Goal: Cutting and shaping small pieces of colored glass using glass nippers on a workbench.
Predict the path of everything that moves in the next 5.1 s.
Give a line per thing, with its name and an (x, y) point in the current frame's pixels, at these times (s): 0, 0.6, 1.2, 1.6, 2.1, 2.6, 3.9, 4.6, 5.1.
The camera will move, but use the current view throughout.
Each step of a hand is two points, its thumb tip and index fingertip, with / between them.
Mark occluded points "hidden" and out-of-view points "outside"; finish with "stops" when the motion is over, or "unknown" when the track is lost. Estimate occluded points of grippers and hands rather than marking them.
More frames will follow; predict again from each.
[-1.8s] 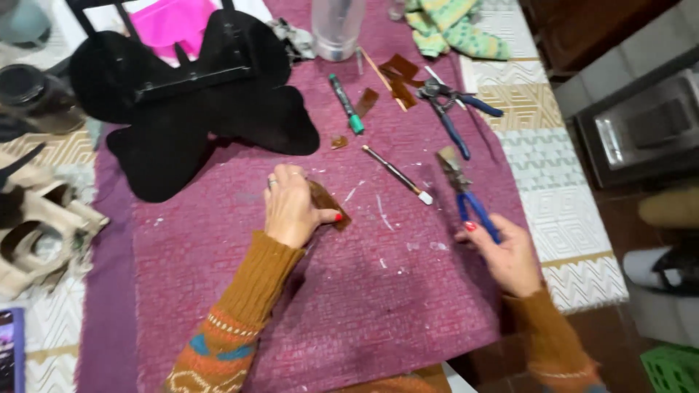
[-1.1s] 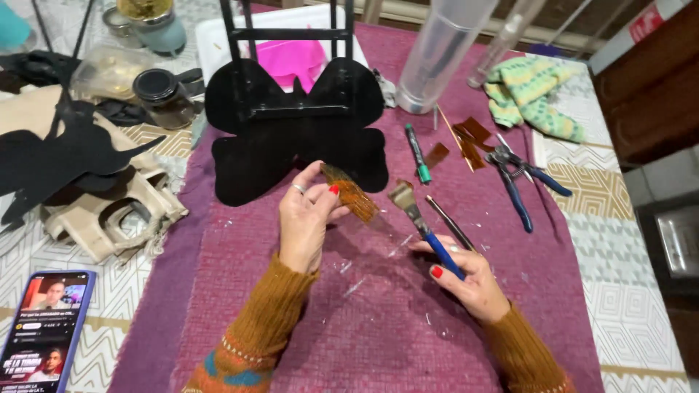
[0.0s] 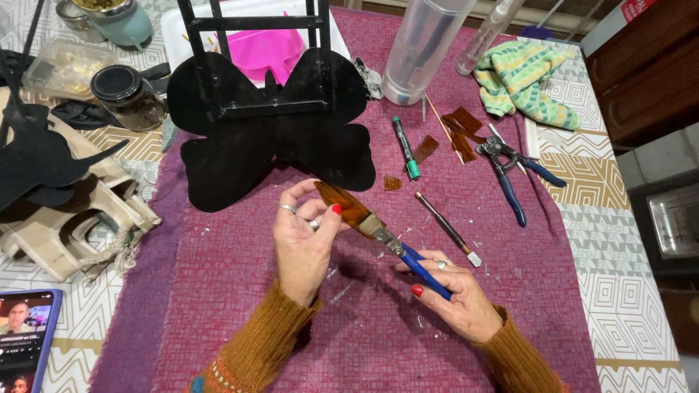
blue-handled flat-jaw pliers: (402, 251) (402, 251) (403, 248) (401, 251) (407, 250) (408, 255) (435, 230) (416, 247) (414, 256)
left hand: (336, 207)/(318, 182) (335, 207)/(314, 185) (338, 208)/(320, 187) (338, 209)/(319, 187) (342, 212)/(322, 188) (334, 209)/(338, 200) (337, 205)/(337, 200) (312, 193)/(310, 193) (326, 203)/(317, 195)
right hand: (416, 292)/(405, 280) (416, 293)/(409, 282) (420, 288)/(415, 282) (419, 289)/(413, 281) (419, 281)/(434, 263) (431, 289)/(431, 269) (448, 267)/(442, 250) (434, 283)/(429, 234) (444, 287)/(424, 237)

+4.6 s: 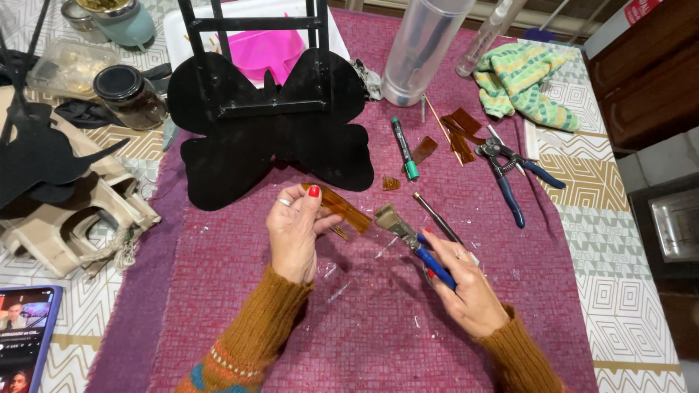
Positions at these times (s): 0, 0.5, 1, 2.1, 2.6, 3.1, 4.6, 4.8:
amber glass strip: (340, 206) (348, 208) (353, 210) (356, 217) (356, 217) (351, 210) (367, 226) (372, 229)
left hand: (314, 189)/(312, 190) (327, 199)/(318, 191) (337, 204)/(326, 195) (340, 211)/(332, 203) (340, 210)/(331, 202) (331, 202)/(324, 196) (353, 216)/(349, 202) (358, 220)/(354, 206)
right hand: (433, 280)/(429, 231) (443, 285)/(424, 235) (430, 279)/(420, 241) (423, 281)/(427, 271) (418, 289)/(427, 272) (443, 290)/(419, 247) (433, 279)/(422, 242) (431, 278)/(420, 241)

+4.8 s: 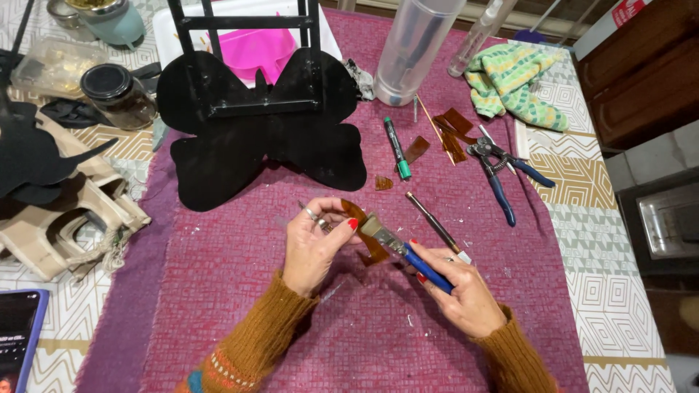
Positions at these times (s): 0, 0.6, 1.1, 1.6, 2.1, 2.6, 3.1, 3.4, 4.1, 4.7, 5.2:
amber glass strip: (364, 230) (366, 231) (371, 237) (370, 237) (361, 225) (364, 224) (359, 222) (355, 217) (344, 211) (335, 213) (362, 235)
blue-handled flat-jaw pliers: (404, 251) (402, 251) (409, 258) (408, 257) (408, 246) (418, 235) (417, 227) (420, 228) (460, 204) (467, 207) (468, 189)
left hand: (349, 222)/(346, 208) (351, 222)/(348, 210) (354, 223)/(354, 219) (351, 223)/(351, 220) (336, 209)/(340, 209) (341, 212)/(340, 206) (338, 208)/(332, 199) (334, 207)/(320, 188) (323, 203)/(308, 184) (332, 195)/(327, 194) (361, 211)/(357, 194)
right hand: (424, 279)/(413, 242) (421, 281)/(410, 244) (421, 278)/(424, 265) (420, 291)/(425, 274) (437, 287)/(412, 245) (449, 275)/(435, 231) (452, 268)/(447, 247) (453, 265)/(446, 252) (468, 249)/(467, 232) (470, 231)/(479, 220) (438, 211)/(437, 198)

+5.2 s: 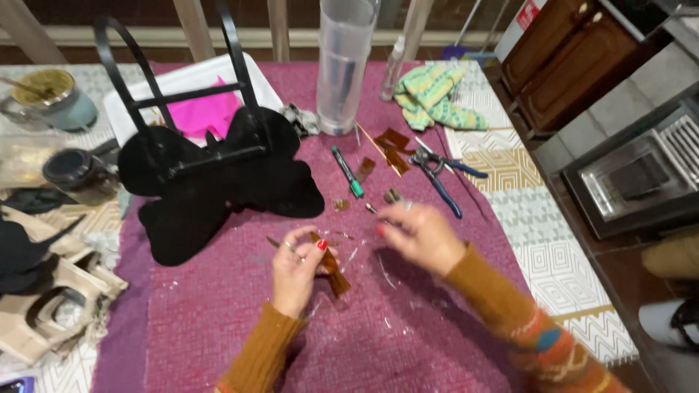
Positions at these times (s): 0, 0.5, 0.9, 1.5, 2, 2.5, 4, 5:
amber glass strip: (331, 267) (346, 274) (358, 270) (353, 279) (345, 283) (345, 283) (345, 283) (351, 290)
nippers with blue and yellow handles: hidden hidden hidden hidden hidden hidden (402, 141) (433, 195)
left hand: (320, 246)/(315, 231) (328, 246)/(333, 240) (326, 244)/(326, 230) (324, 238)/(314, 222) (354, 41)/outside (380, 45)/outside (474, 236)/(416, 67) (341, 279)/(346, 279)
right hand: (382, 231)/(379, 220) outside (350, 21)/(352, 20) (374, 53)/(377, 50) (373, 70)/(379, 66) (340, 46)/(349, 43) (471, 102)/(459, 106) (421, 236)/(418, 239)

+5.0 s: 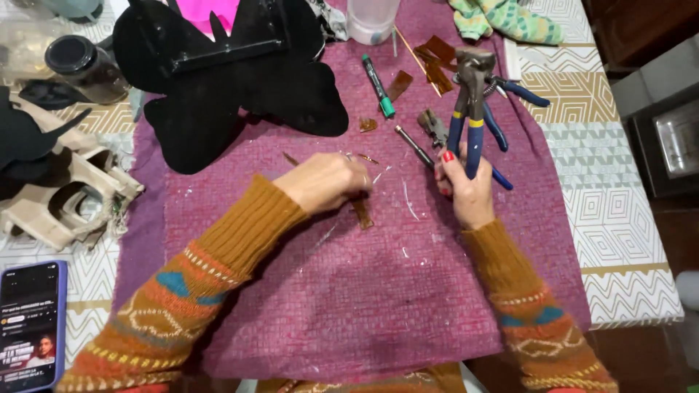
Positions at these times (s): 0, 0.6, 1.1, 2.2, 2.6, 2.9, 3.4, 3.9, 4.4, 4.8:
amber glass strip: (362, 210) (351, 142) (364, 134) (352, 116) (333, 109) (328, 108) (334, 106) (333, 107) (334, 107) (344, 121)
nippers with blue and yellow handles: (470, 107) (456, 135) (424, 162) (423, 160) (413, 169) (413, 171) (417, 167) (415, 169) (415, 170) (438, 157)
left hand: (351, 195)/(356, 194) (354, 130)/(355, 126) (355, 129)/(361, 115) (339, 110)/(330, 82) (322, 101)/(308, 85) (320, 101)/(302, 85) (347, 121)/(306, 81) (349, 122)/(307, 82) (339, 116)/(316, 81) (356, 130)/(335, 96)
right hand: (447, 156)/(442, 160) (449, 172)/(450, 162) (433, 186)/(441, 156) (432, 194)/(435, 159) (426, 198)/(428, 160) (424, 196)/(428, 162) (423, 191)/(430, 163) (422, 192)/(427, 166) (424, 195)/(429, 165) (430, 191)/(431, 175)

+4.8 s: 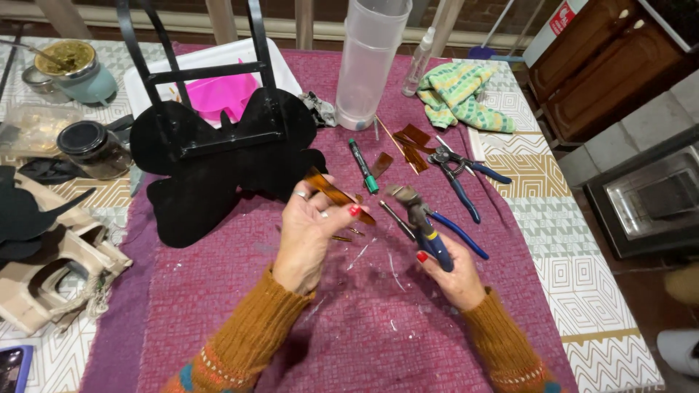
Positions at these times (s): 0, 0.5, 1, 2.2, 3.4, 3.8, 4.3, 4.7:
amber glass strip: (339, 195) (406, 273) (395, 249) (317, 203) (341, 191) stops
nippers with blue and yellow handles: (425, 227) (476, 198) (489, 204) (401, 253) stops
left hand: (352, 209)/(333, 180) (411, 272)/(404, 273) (409, 258)/(409, 247) (338, 213)/(338, 201) (350, 221)/(348, 186) (348, 222)/(347, 184) (348, 222)/(345, 187) (348, 223)/(348, 190)
right hand: (420, 259)/(419, 243) (434, 254)/(439, 237) (431, 248)/(445, 237) (408, 274)/(409, 250) (409, 275)/(407, 254) stops

